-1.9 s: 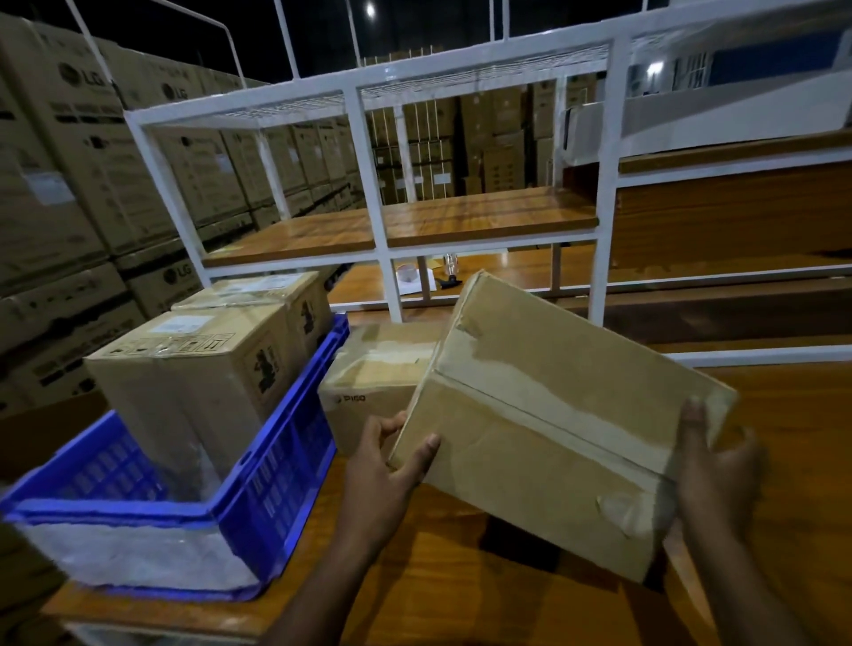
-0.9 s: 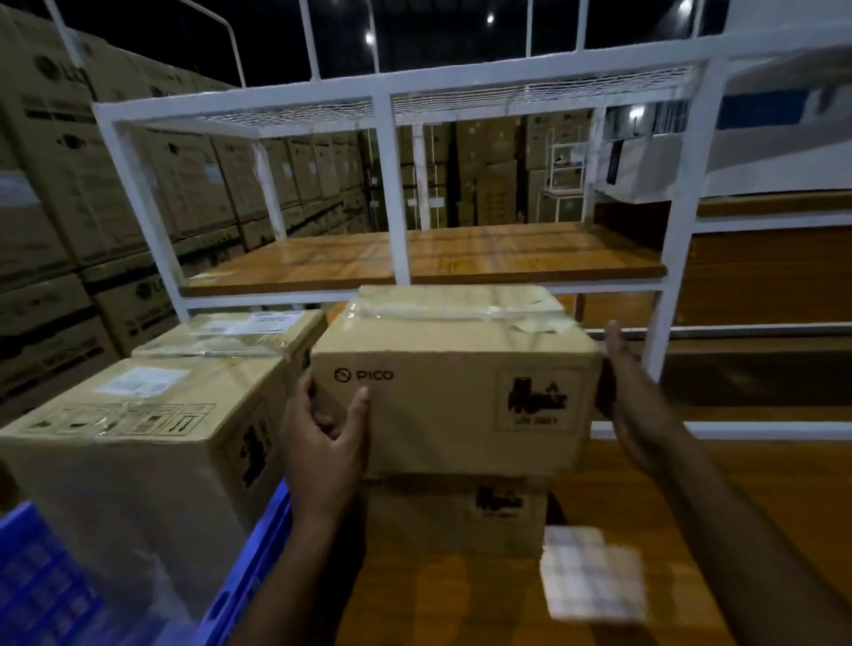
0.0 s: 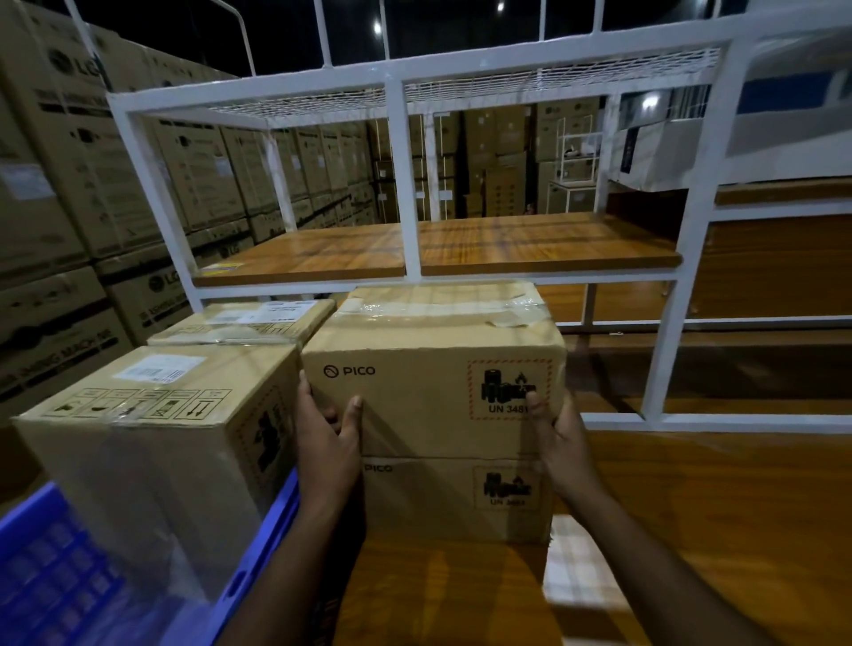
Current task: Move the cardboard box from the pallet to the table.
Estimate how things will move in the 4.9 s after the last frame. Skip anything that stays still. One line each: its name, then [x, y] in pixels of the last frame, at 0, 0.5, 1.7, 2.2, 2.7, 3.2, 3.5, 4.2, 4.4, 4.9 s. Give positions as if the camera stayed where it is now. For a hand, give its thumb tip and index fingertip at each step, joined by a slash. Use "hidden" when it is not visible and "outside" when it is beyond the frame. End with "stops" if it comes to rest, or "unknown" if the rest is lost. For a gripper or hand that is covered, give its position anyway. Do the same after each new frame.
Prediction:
left hand: [357, 395]/[301, 364] [434, 396]/[405, 330] outside unknown
right hand: [527, 390]/[540, 368] [489, 391]/[509, 326] outside/[169, 642] unknown

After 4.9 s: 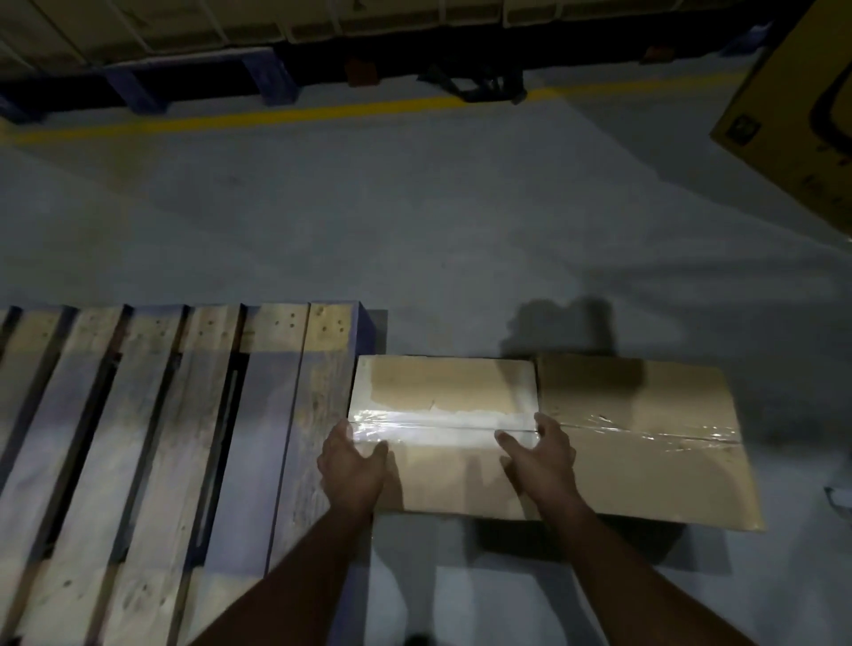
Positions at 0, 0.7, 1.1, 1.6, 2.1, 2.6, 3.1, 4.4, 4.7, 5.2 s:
taped PICO cardboard box: [445, 436] [492, 254] hidden hidden hidden hidden hidden hidden hidden hidden
left hand: [388, 441]/[355, 426] [336, 231]/[282, 221] unknown
right hand: [496, 432]/[533, 415] [649, 207]/[680, 180] unknown

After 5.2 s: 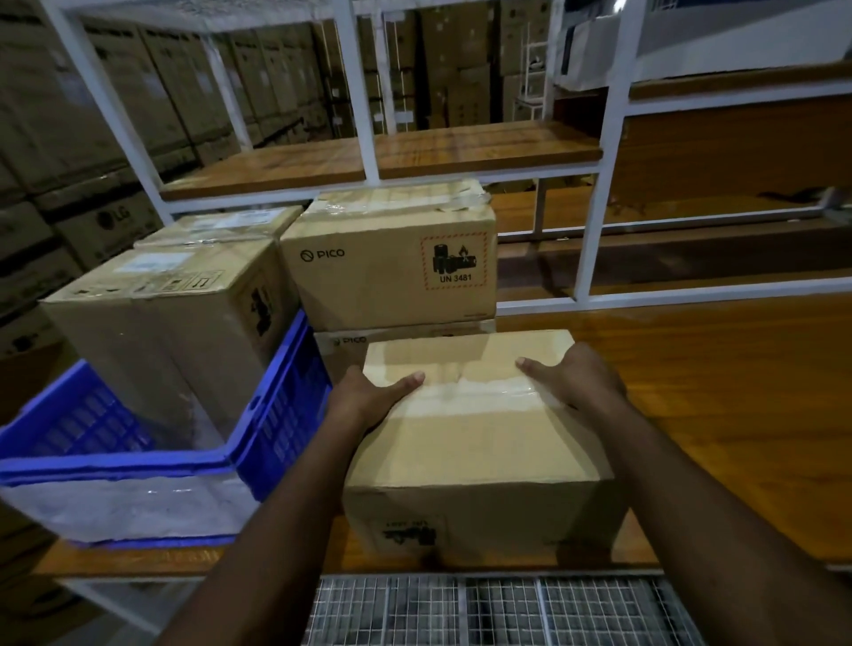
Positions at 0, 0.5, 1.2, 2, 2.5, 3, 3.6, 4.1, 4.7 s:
taped PICO cardboard box: [481, 446] [482, 443] [496, 411] [495, 411] [502, 447] [497, 447] [495, 441] [492, 439] [497, 402]
left hand: [425, 370]/[384, 372] [418, 372]/[386, 374] [387, 366]/[351, 363] [418, 355]/[396, 340] [368, 378]/[360, 396] [423, 429]/[400, 418] [417, 393]/[392, 397] [416, 368]/[387, 380] [370, 331]/[353, 346]
right hand: [517, 359]/[551, 365] [534, 357]/[561, 362] [610, 345]/[639, 352] [551, 338]/[578, 339] [609, 380]/[634, 392] [560, 411]/[592, 406] [542, 372]/[576, 380] [539, 354]/[570, 370] [627, 305]/[631, 328]

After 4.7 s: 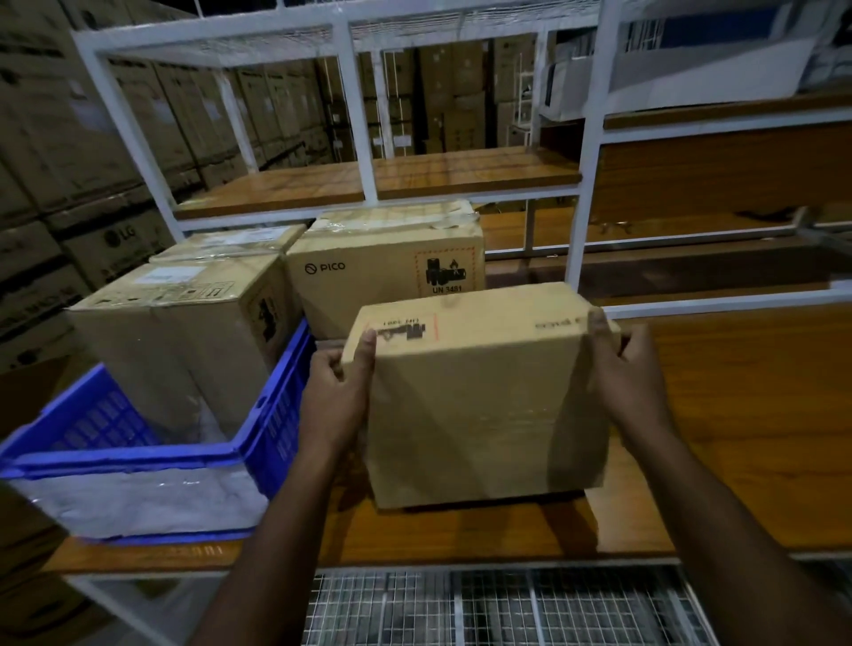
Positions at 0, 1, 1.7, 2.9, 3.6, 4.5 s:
taped PICO cardboard box: [482, 397] [482, 407] [480, 407] [493, 429] [487, 409] [481, 406]
left hand: [368, 332]/[352, 348] [403, 355]/[389, 368] [411, 357]/[394, 367] [377, 374]/[373, 380] [350, 388]/[371, 403] [408, 392]/[428, 384]
right hand: [595, 309]/[602, 331] [534, 340]/[564, 350] [535, 330]/[564, 345] [620, 351]/[601, 366] [562, 342]/[587, 311] [417, 396]/[419, 321]

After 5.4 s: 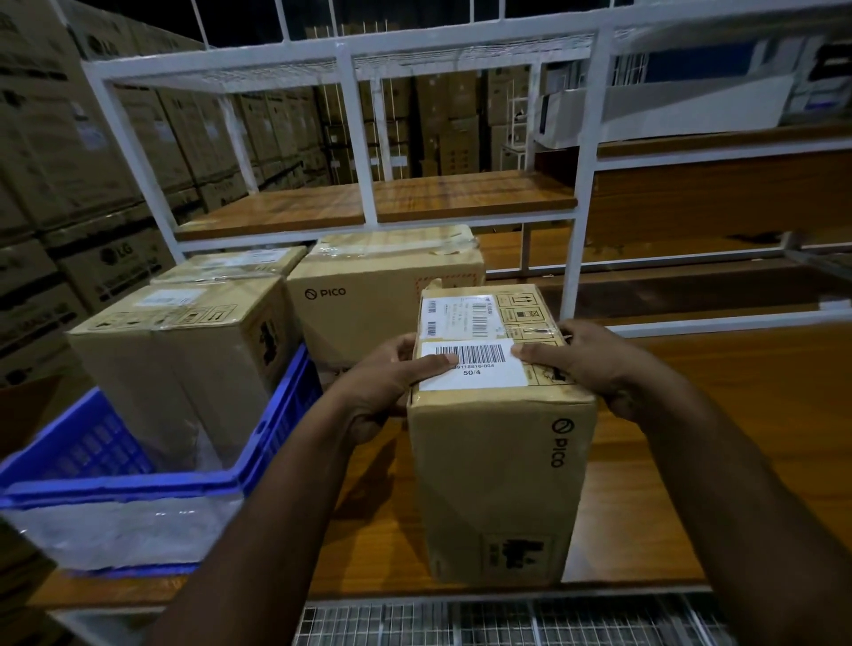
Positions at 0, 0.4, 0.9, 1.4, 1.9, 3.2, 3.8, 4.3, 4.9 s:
taped PICO cardboard box: [495, 429] [500, 424] [495, 427] [569, 389] [636, 281] [631, 388] [583, 436] [568, 430] [571, 439]
left hand: [460, 361]/[448, 343] [460, 340]/[450, 342] [438, 454]/[453, 459] [465, 398]/[475, 407] [583, 415]/[518, 282] [599, 423]/[611, 313] [502, 430]/[539, 416] [494, 415]/[458, 394] [454, 411]/[467, 416]
right hand: [514, 352]/[523, 345] [517, 321]/[527, 322] [545, 445]/[529, 449] [625, 386]/[603, 411] [800, 318]/[691, 307] [814, 386]/[701, 376] [574, 548]/[563, 555] [710, 398]/[714, 399] [721, 400]/[667, 412]

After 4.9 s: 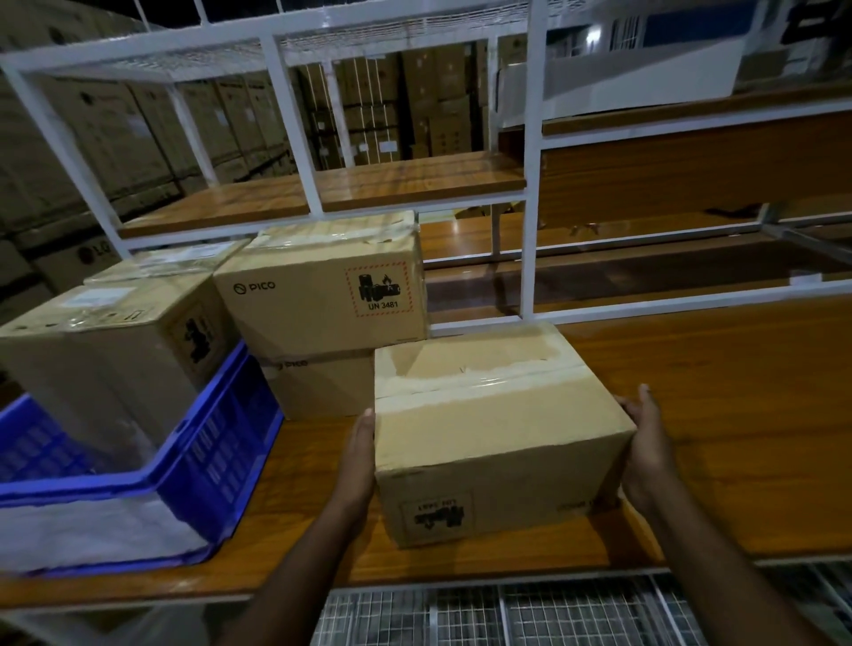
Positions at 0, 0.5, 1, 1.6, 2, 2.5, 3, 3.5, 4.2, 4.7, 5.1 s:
taped PICO cardboard box: [495, 429] [578, 333] [483, 114] [293, 40] [463, 104] [600, 227] [538, 326] [528, 321] [520, 314] [526, 319] [526, 319]
left hand: [372, 404]/[396, 407] [432, 344]/[419, 315] [313, 148]/[319, 109] [191, 153]/[170, 109] [325, 140]/[344, 151] [495, 256]/[478, 219] [459, 373]/[442, 337] [466, 374]/[451, 335] [509, 330]/[486, 306] [507, 332]/[484, 308] [498, 355]/[476, 328]
right hand: [644, 385]/[597, 398] [774, 312]/[704, 317] [772, 110]/[734, 106] [448, 129]/[444, 88] [636, 150]/[595, 135] unknown

